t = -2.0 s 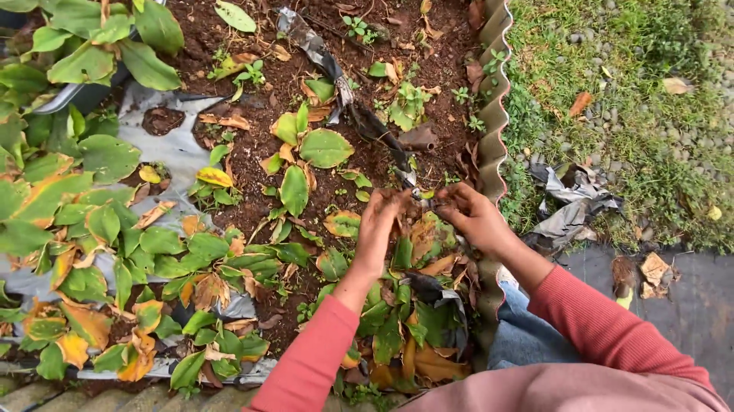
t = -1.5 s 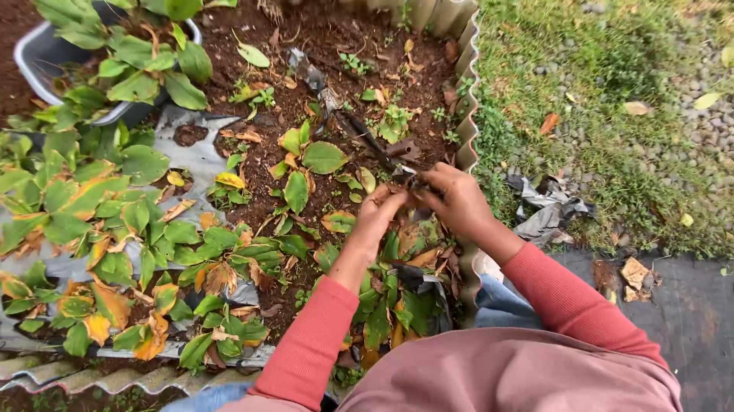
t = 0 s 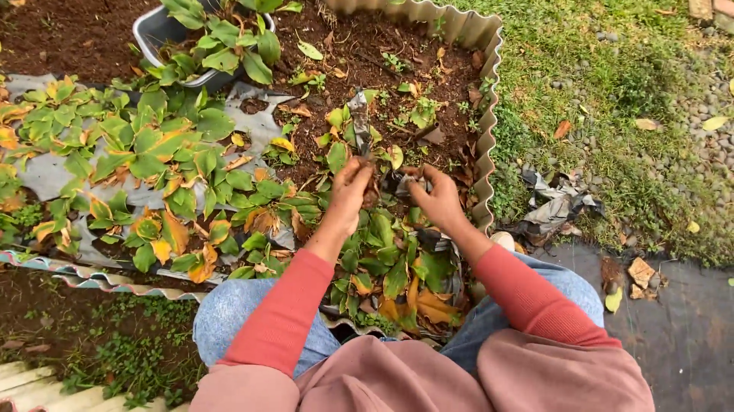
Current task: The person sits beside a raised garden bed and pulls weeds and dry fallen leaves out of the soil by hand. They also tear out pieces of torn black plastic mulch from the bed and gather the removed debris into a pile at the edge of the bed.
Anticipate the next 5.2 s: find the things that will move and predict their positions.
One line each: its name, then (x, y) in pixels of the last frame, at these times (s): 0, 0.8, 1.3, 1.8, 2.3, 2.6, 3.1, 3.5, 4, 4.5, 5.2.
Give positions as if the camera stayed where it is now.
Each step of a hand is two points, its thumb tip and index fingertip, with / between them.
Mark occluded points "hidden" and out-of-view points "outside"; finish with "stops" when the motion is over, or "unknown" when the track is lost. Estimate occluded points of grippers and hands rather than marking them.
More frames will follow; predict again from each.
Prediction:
torn black and silver plastic mulch strip: (369, 154) (398, 196) (395, 179) (370, 170) (358, 169) (351, 155) (346, 147) (379, 145) (595, 90) (557, 186) (557, 186)
thin dark metal tongs: hidden hidden hidden hidden hidden (381, 145) (370, 142) (366, 157) (376, 158) (358, 170) (362, 179)
left hand: (366, 168)/(369, 167) (329, 163)/(327, 168) (337, 156)/(338, 159) (377, 177)/(364, 167) (374, 181)/(362, 171) (369, 177)/(357, 162) (362, 173)/(353, 162) (359, 173)/(351, 161) (357, 168)/(345, 167) (368, 167)/(358, 162) (342, 158)/(337, 155)
right hand: (408, 189)/(407, 175) (425, 175)/(423, 171) (404, 193)/(405, 180) (383, 185)/(381, 171) (378, 190)/(376, 175) (368, 178)/(374, 170) (380, 158)/(376, 148) (419, 128)/(415, 127) (614, 93)/(620, 104) (622, 158)/(660, 155) (341, 181)/(334, 185)

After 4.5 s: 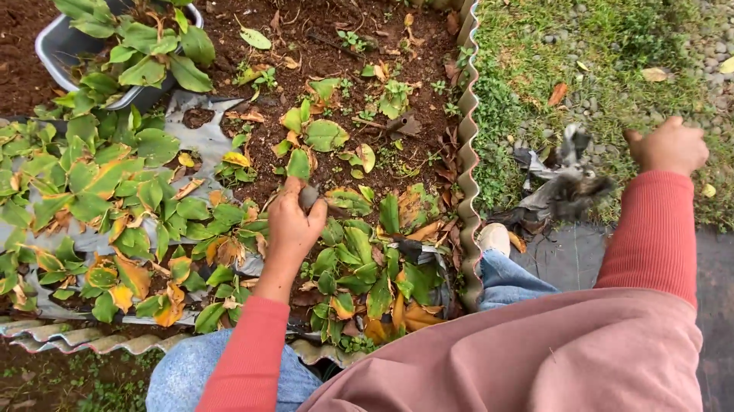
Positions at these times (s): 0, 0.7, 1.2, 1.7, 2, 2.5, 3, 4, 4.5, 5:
thin dark metal tongs: (310, 197) (322, 202) (329, 205) (342, 89) (311, 58) stops
small rusty hand hoe: (401, 125) (401, 125) (401, 125) (401, 125) (401, 125) (408, 141) (396, 190) (379, 95) (449, 164) (441, 174)
left hand: (318, 197)/(305, 192) (286, 189)/(282, 183) (271, 234)/(251, 210) (245, 251)/(225, 225) (249, 247)/(229, 221) (239, 262)/(219, 236) (205, 293)/(189, 270) (242, 264)/(232, 233) (233, 262)/(222, 236) (240, 270)/(227, 241)
right hand: (629, 133)/(675, 127) (294, 210)/(289, 212) (312, 228)/(306, 232) (341, 107)/(346, 97) (352, 57)/(366, 36) (417, 153)/(423, 152) (403, 211)/(406, 206) (384, 113)/(388, 114) (441, 185)/(463, 168) (438, 197)/(435, 202)

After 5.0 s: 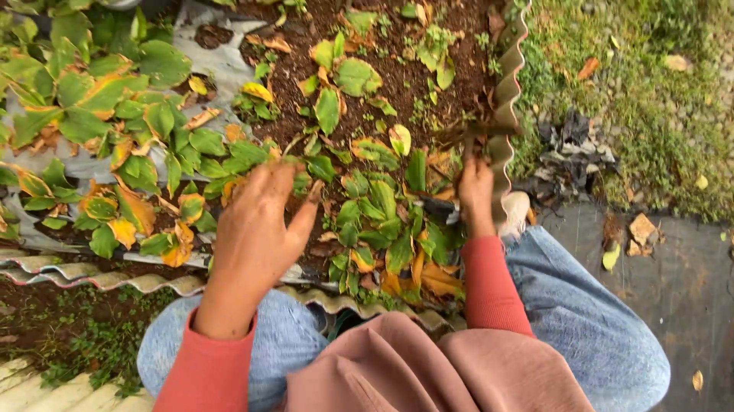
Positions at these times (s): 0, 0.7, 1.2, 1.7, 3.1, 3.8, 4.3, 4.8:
small rusty hand hoe: (475, 134) (396, 60) (394, 58) (413, 48) (392, 92) (358, 131) (392, 132) (416, 105)
left hand: (309, 200)/(295, 168) (302, 223)/(291, 179) (303, 227)/(291, 188) (291, 231)/(282, 196) (311, 215)/(300, 175) (311, 206)/(300, 175) (312, 202)/(302, 170) (307, 212)/(298, 175)
right hand: (471, 157)/(465, 162) (400, 86)/(399, 94) (412, 54)/(412, 55) (419, 62)/(419, 71) (385, 106)/(385, 114) (358, 141)/(363, 145) (395, 143)/(401, 141) (326, 112)/(351, 76)

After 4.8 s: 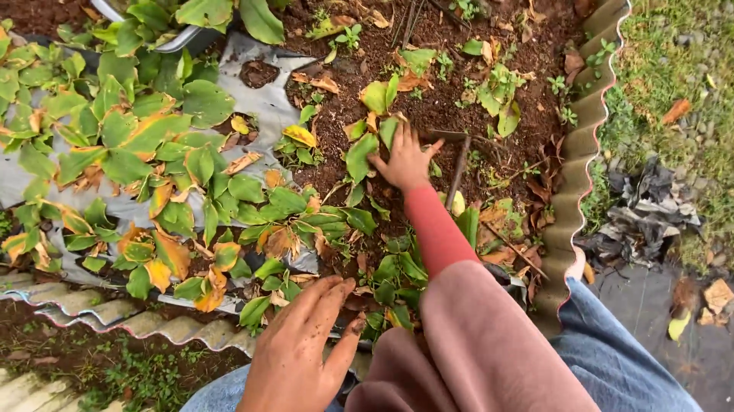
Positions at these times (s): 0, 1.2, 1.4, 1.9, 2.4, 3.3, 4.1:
right hand: (370, 154)/(401, 116) (406, 139)/(425, 123) (408, 142)/(417, 132) (383, 175)/(393, 152) (392, 169)/(412, 156) (405, 159)/(419, 123) (404, 155)/(417, 135)

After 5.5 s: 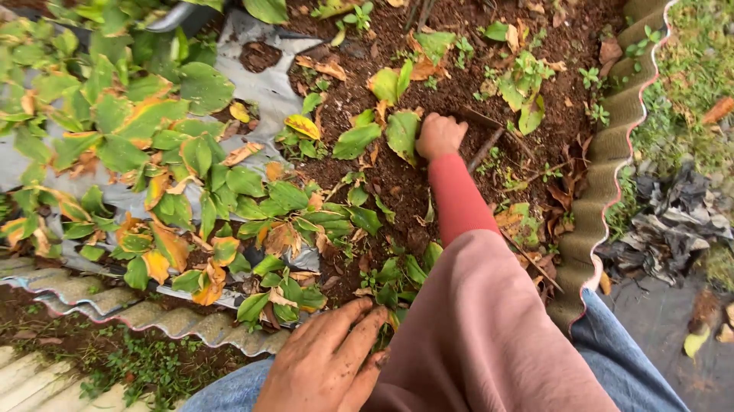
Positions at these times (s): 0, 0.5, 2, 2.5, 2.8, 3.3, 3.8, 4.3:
plant with soil-covered root clump: hidden hidden (406, 259) (395, 254) (368, 241) (345, 264) (180, 38) hidden
left hand: (376, 360)/(376, 311) (387, 363)/(388, 315) (393, 281)/(372, 231) (382, 302)/(364, 250) (369, 284)/(360, 249) (315, 283)/(311, 261) (169, 349)/(124, 320) (218, 323)/(203, 296)
right hand: (426, 138)/(436, 125) (416, 146)/(434, 130) (440, 270)/(432, 254) (413, 260)/(431, 218) (387, 249)/(394, 212) (369, 239)/(347, 245) (223, 54)/(234, 30) (462, 177)/(463, 175)

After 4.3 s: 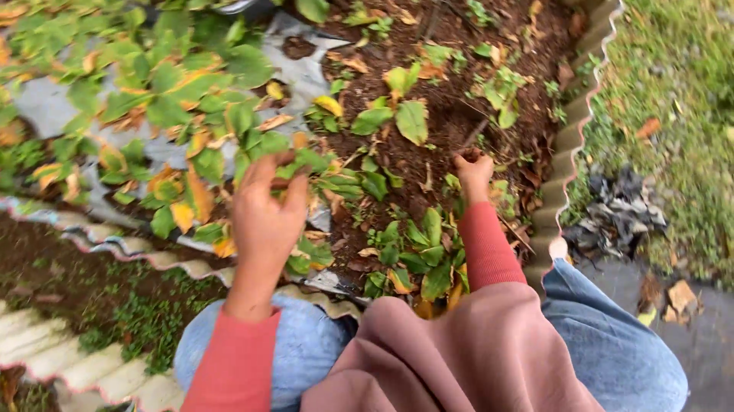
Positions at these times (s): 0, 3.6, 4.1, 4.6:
small rusty hand hoe: (479, 126) (479, 126) (480, 121) (522, 74)
right hand: (453, 152)/(455, 151) (394, 118)/(416, 87) (462, 141)/(478, 137) (512, 105)/(508, 97)

